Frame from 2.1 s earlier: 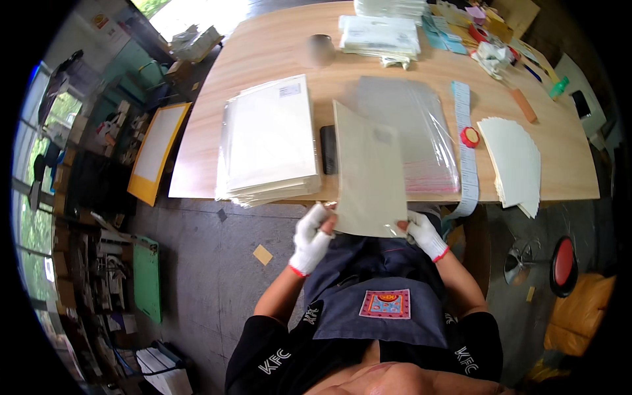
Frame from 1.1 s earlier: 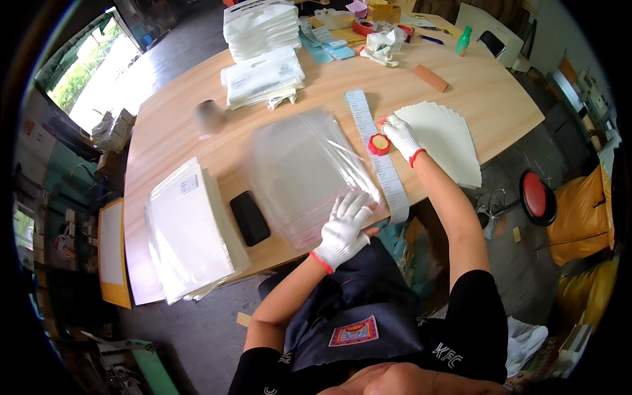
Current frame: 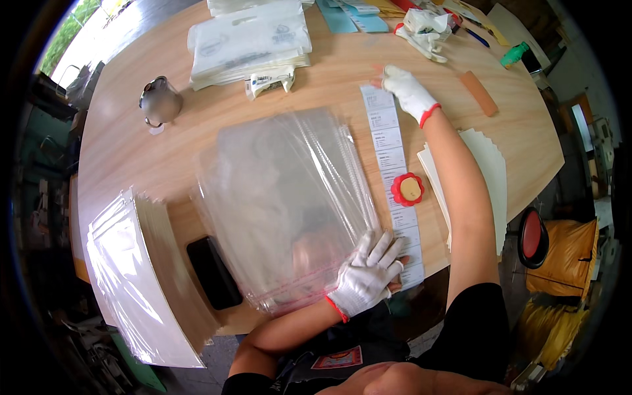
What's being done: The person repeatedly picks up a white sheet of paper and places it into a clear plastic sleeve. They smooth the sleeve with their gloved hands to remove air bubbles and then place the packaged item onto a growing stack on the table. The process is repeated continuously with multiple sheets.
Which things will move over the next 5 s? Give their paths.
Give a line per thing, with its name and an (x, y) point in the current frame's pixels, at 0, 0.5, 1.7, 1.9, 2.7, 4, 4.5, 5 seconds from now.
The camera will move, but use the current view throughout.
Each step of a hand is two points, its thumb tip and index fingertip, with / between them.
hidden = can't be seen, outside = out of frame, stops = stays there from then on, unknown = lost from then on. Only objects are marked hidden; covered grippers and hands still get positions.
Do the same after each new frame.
white paper sheet: hidden hidden hidden hidden (479, 198) (371, 341) (356, 338) (363, 308)
clear plastic sleeve: hidden hidden hidden hidden hidden (295, 222) (291, 221) (291, 244)
left hand: (393, 282)/(393, 267) (393, 281)/(392, 265) (396, 301)/(404, 285) (398, 360)/(411, 351) (330, 364)/(336, 355) (272, 268)/(271, 252) (266, 263)/(269, 252) (267, 287)/(277, 280)
right hand: (374, 79)/(376, 68) (382, 87)/(391, 63) (345, 263)/(338, 254) (343, 266)/(335, 253) (463, 236)/(460, 237) (436, 333)/(419, 315) (419, 331)/(404, 314) (402, 322)/(395, 319)

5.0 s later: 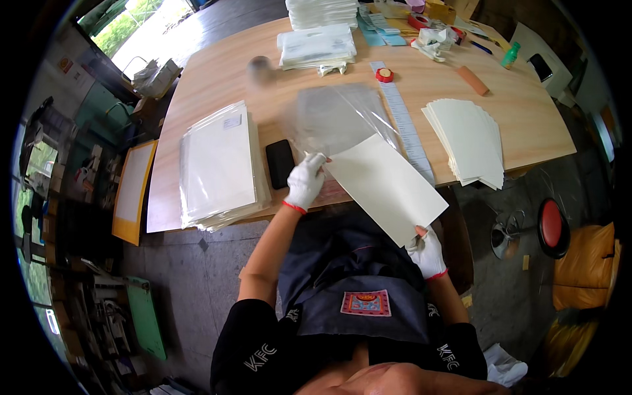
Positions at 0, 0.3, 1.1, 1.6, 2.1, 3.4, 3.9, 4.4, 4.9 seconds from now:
long strip of sticker labels: (407, 128) (407, 128) (407, 128) (407, 128) (407, 128) (407, 128) (412, 148) (414, 146) (410, 132)
white paper sheet: (385, 188) (371, 189) (344, 159) (339, 162) (341, 164) (337, 171) (337, 171) (337, 171) (338, 201)
clear plastic sleeve: (341, 133) (336, 142) (342, 160) (338, 164) (340, 166) (335, 172) (335, 172) (335, 172) (336, 201)
small printed sticker label: hidden hidden hidden hidden hidden hidden (425, 230) (404, 218) (350, 158)
left hand: (319, 172)/(327, 163) (324, 181)/(309, 167) (343, 217)/(346, 218) (325, 225)/(331, 229) (312, 226)/(319, 230) (316, 227)/(317, 221) (414, 221)/(417, 225) (353, 222)/(355, 224) (312, 252)/(314, 254)
right hand: (419, 225)/(413, 224) (408, 227)/(398, 226) (374, 215)/(366, 209) (335, 229)/(339, 225) (466, 216)/(464, 217) (430, 206)/(435, 195) (432, 237)/(436, 233) (414, 219)/(416, 215) (354, 150)/(354, 150)

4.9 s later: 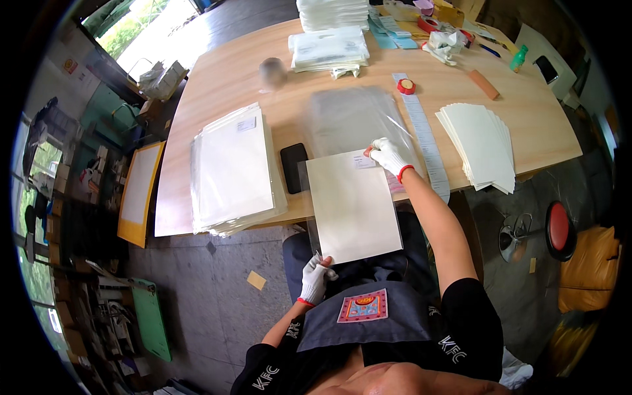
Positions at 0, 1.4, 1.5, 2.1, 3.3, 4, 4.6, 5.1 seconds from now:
white paper sheet: (354, 205) (226, 168) stops
clear plastic sleeve: (352, 205) (225, 168) stops
small printed sticker label: (364, 162) (239, 124) stops
white paper sheet: hidden hidden hidden (481, 144) (397, 216) (398, 185) (380, 185) (348, 165)
clear plastic sleeve: hidden hidden hidden hidden (358, 139) (358, 137) (351, 141) (346, 167)
left hand: (327, 257)/(328, 259) (197, 236)/(183, 230) (200, 238)/(184, 233) (320, 241)/(316, 226) (334, 169)/(336, 157) (327, 165)/(334, 158) (347, 193)/(349, 189) (360, 228)/(364, 233)
right hand: (369, 155)/(369, 155) (350, 181)/(345, 183) (371, 180)/(366, 181) (489, 176)/(484, 178) (454, 223)/(439, 212) (436, 217)/(432, 210) (421, 213)/(417, 212) (386, 219)/(381, 208)

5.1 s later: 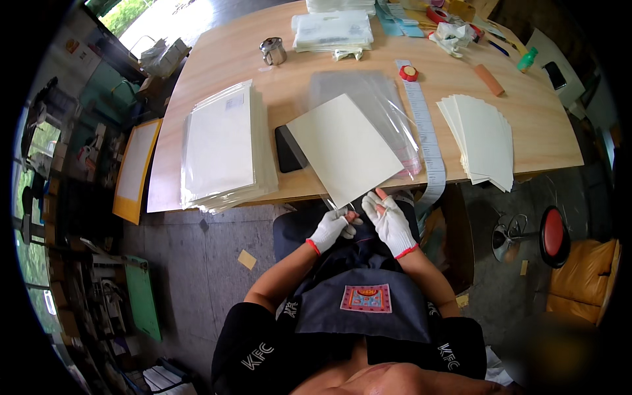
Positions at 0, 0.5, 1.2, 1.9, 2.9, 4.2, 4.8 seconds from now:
white paper sheet: (344, 148) (340, 148) (347, 155) (336, 158) (340, 157) (342, 187) (339, 185)
clear plastic sleeve: (342, 150) (338, 150) (345, 157) (334, 159) (338, 158) (340, 187) (337, 185)
small printed sticker label: hidden hidden hidden hidden (423, 209) (353, 148) (355, 146)
left hand: (352, 213)/(355, 217) (326, 215)/(331, 219) (312, 223)/(313, 221) (309, 203)/(309, 210) (378, 212)/(381, 213) (307, 237)/(309, 240) (302, 226)/(306, 220)
right hand: (379, 206)/(375, 194) (342, 219)/(343, 215) (458, 271)/(462, 269) (383, 182)/(392, 181) (430, 210)/(432, 205) (362, 140)/(360, 142) (388, 218)/(391, 217)

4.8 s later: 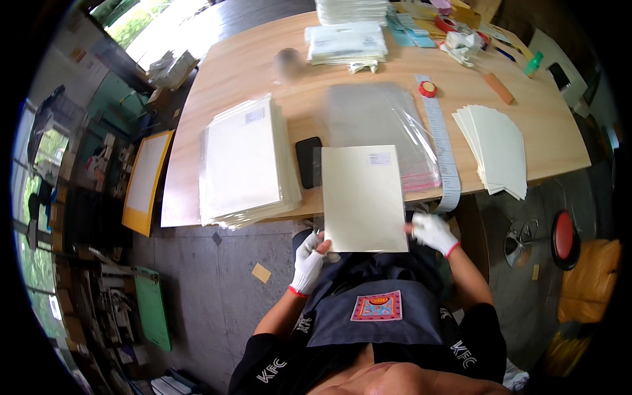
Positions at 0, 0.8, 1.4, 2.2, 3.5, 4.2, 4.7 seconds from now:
white paper sheet: (363, 198) (245, 154) stops
clear plastic sleeve: (361, 198) (244, 154) stops
small printed sticker label: (379, 159) (254, 110) stops
white paper sheet: hidden hidden (501, 150) (489, 151) (415, 184) (399, 184) (392, 161)
clear plastic sleeve: hidden hidden hidden (382, 138) (377, 135) (366, 136) (390, 163)
left hand: (327, 240)/(331, 234) (206, 224)/(199, 218) (290, 238)/(284, 226) (368, 185)/(365, 172) (343, 156)/(346, 151) (364, 179)/(365, 175) (382, 224)/(386, 225)
right hand: (410, 230)/(413, 229) (329, 170)/(323, 174) (496, 184)/(488, 186) (521, 189)/(518, 183) (457, 215)/(452, 204) (441, 213)/(435, 208) (422, 213)/(413, 204)

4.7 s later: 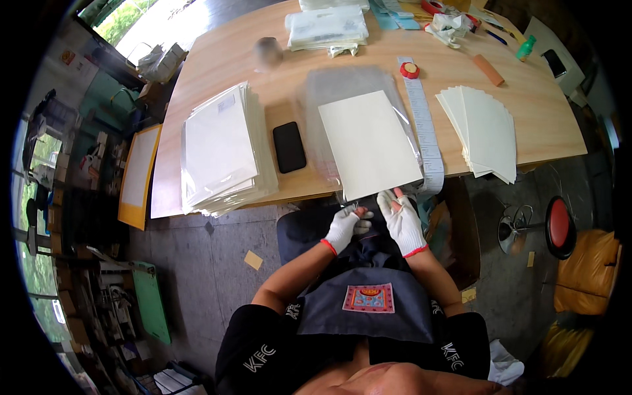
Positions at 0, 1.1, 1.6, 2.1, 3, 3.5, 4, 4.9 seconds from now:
long strip of sticker labels: (426, 126) (426, 126) (426, 126) (426, 126) (426, 126) (430, 132) (439, 137) (429, 135)
white paper sheet: (369, 144) (369, 147) (366, 148) (352, 156) stops
clear plastic sleeve: (367, 146) (367, 150) (364, 150) (350, 157) stops
small printed sticker label: hidden hidden hidden hidden hidden hidden (425, 202) (451, 199)
left hand: (362, 208)/(366, 210) (331, 209)/(335, 213) (338, 208)/(332, 210) (321, 204)/(319, 206) (317, 218)/(319, 214) (395, 215)/(397, 209) (422, 195)/(418, 197) (398, 217)/(400, 214)
right hand: (402, 196)/(393, 187) (491, 218)/(483, 218) (412, 200)/(413, 188) (377, 198)/(383, 195) (445, 202)/(445, 203) (429, 195)/(435, 189) (446, 236)/(446, 229) (461, 206)/(462, 205)

